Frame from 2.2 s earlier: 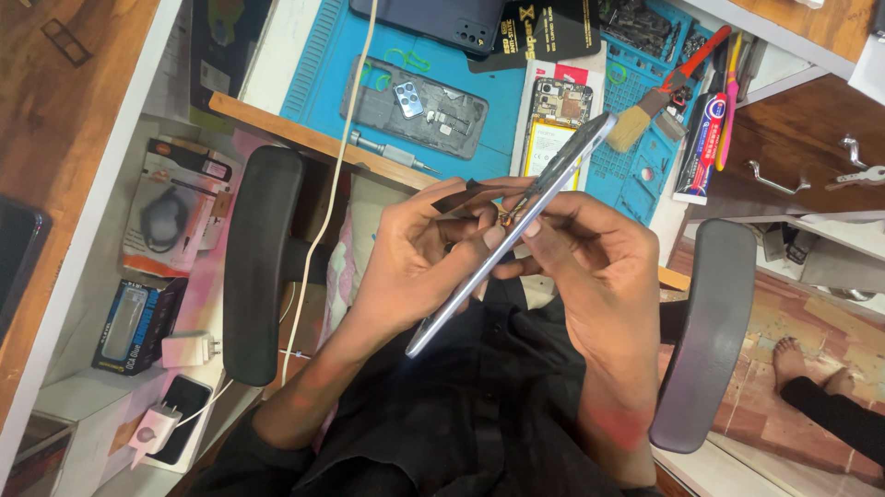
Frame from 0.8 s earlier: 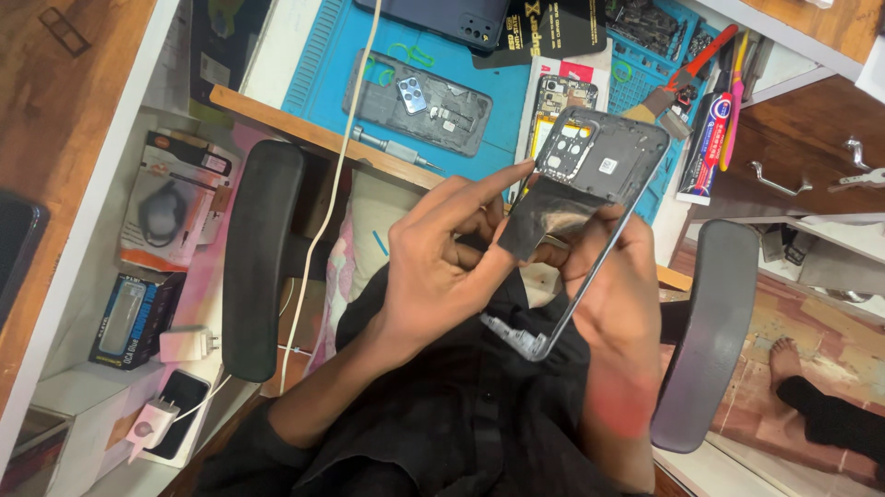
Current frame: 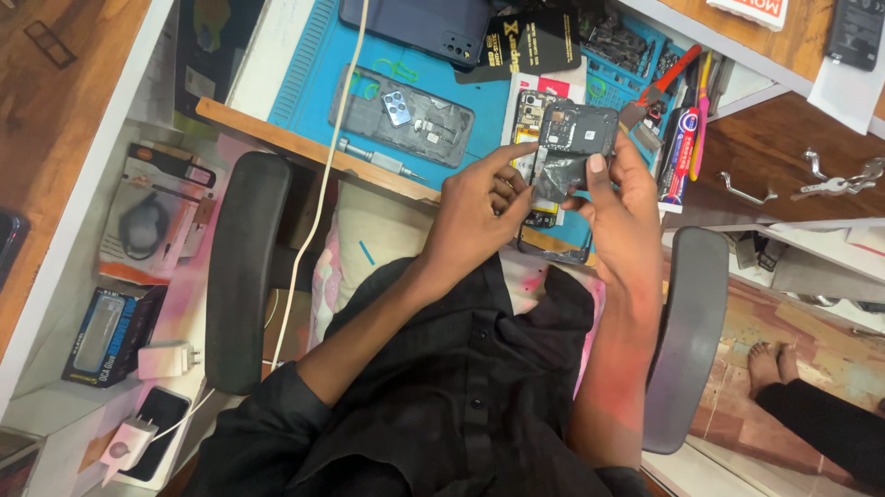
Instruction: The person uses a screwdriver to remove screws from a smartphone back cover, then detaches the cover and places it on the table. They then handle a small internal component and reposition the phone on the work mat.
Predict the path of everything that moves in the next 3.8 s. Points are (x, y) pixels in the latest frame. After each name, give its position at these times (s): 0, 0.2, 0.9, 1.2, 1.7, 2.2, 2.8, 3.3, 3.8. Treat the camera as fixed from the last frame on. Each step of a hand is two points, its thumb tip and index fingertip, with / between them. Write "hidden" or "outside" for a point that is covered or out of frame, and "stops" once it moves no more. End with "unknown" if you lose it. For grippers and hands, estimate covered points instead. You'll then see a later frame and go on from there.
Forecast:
phone inner frame with black camera plate: (568, 173) (562, 171) (547, 143) (553, 124) (557, 132) stops
left hand: (535, 191)/(537, 141) (536, 190)/(533, 123) (560, 99)/(546, 90) (569, 73)/(559, 63) (574, 88)/(559, 73) (572, 88)/(560, 67) (570, 90)/(558, 69) (565, 91)/(555, 63) (563, 92)/(552, 63)
right hand: (593, 155)/(589, 123) (586, 148)/(578, 121) (573, 133)/(565, 109) (565, 132)/(566, 113) (545, 128)/(556, 119) (545, 123)/(552, 114) (533, 128)/(549, 107) stops

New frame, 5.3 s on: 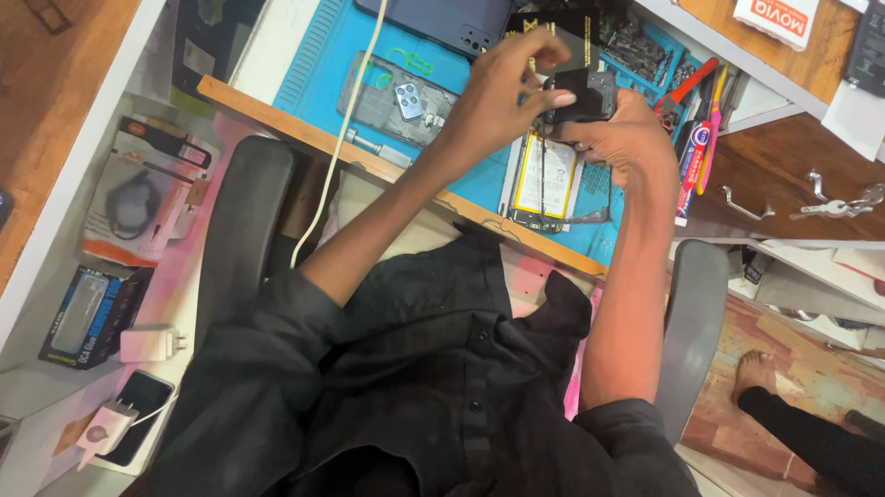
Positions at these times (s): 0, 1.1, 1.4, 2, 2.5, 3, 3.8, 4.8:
phone inner frame with black camera plate: (578, 127) (580, 124) (571, 127) (561, 135) (582, 132) (570, 131) stops
left hand: (566, 100)/(558, 63) (537, 144)/(529, 124) (567, 104)/(540, 61) (581, 97)/(580, 65) (603, 92)/(601, 58) (593, 92)/(589, 57) (591, 94)/(588, 59) (584, 95)/(583, 59)
right hand: (552, 134)/(568, 109) (562, 123)/(567, 115) (561, 122)/(566, 118) (556, 158)/(598, 126) (523, 180)/(577, 120) (517, 172)/(565, 120) (515, 176)/(556, 117) (504, 177)/(549, 121)

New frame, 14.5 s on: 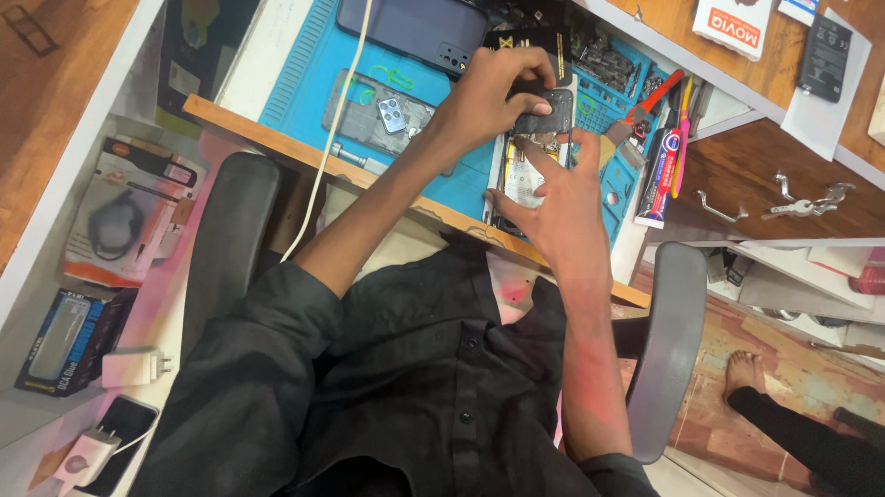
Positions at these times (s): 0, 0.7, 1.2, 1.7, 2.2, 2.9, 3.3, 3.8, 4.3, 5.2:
phone inner frame with black camera plate: (538, 146) (534, 138) (536, 141) (538, 139) (546, 155) (537, 161) (540, 158) (540, 152) (547, 149) (557, 149)
left hand: (548, 107)/(548, 79) (543, 99)/(545, 72) (547, 101)/(547, 75) (547, 100)/(548, 73) (562, 113)/(569, 86) (551, 133)/(548, 98) (527, 112)/(524, 93) (504, 144)/(502, 135) (518, 155)/(512, 134) (520, 152)/(512, 123)
right hand: (491, 199)/(521, 140) (491, 195)/(516, 142) (490, 191)/(524, 135) (493, 191)/(527, 137) (512, 202)/(575, 141) (542, 238)/(575, 175) (541, 206)/(573, 161) (502, 201)/(559, 139) (517, 194)/(574, 140) (531, 192)/(576, 151)

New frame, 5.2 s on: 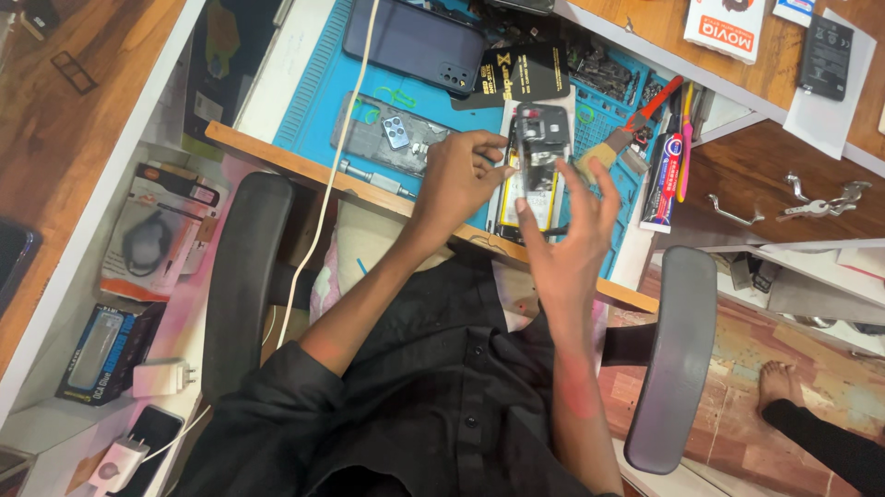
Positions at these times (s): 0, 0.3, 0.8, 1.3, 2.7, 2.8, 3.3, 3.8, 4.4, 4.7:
left hand: (511, 168)/(503, 141) (514, 169)/(507, 153) (514, 157)/(516, 147) (510, 158)/(514, 150) (512, 157)/(517, 152) (512, 157)/(518, 153) (518, 163)/(520, 153) stops
right hand: (520, 205)/(560, 165) (534, 207)/(581, 164) (525, 209)/(571, 161) stops

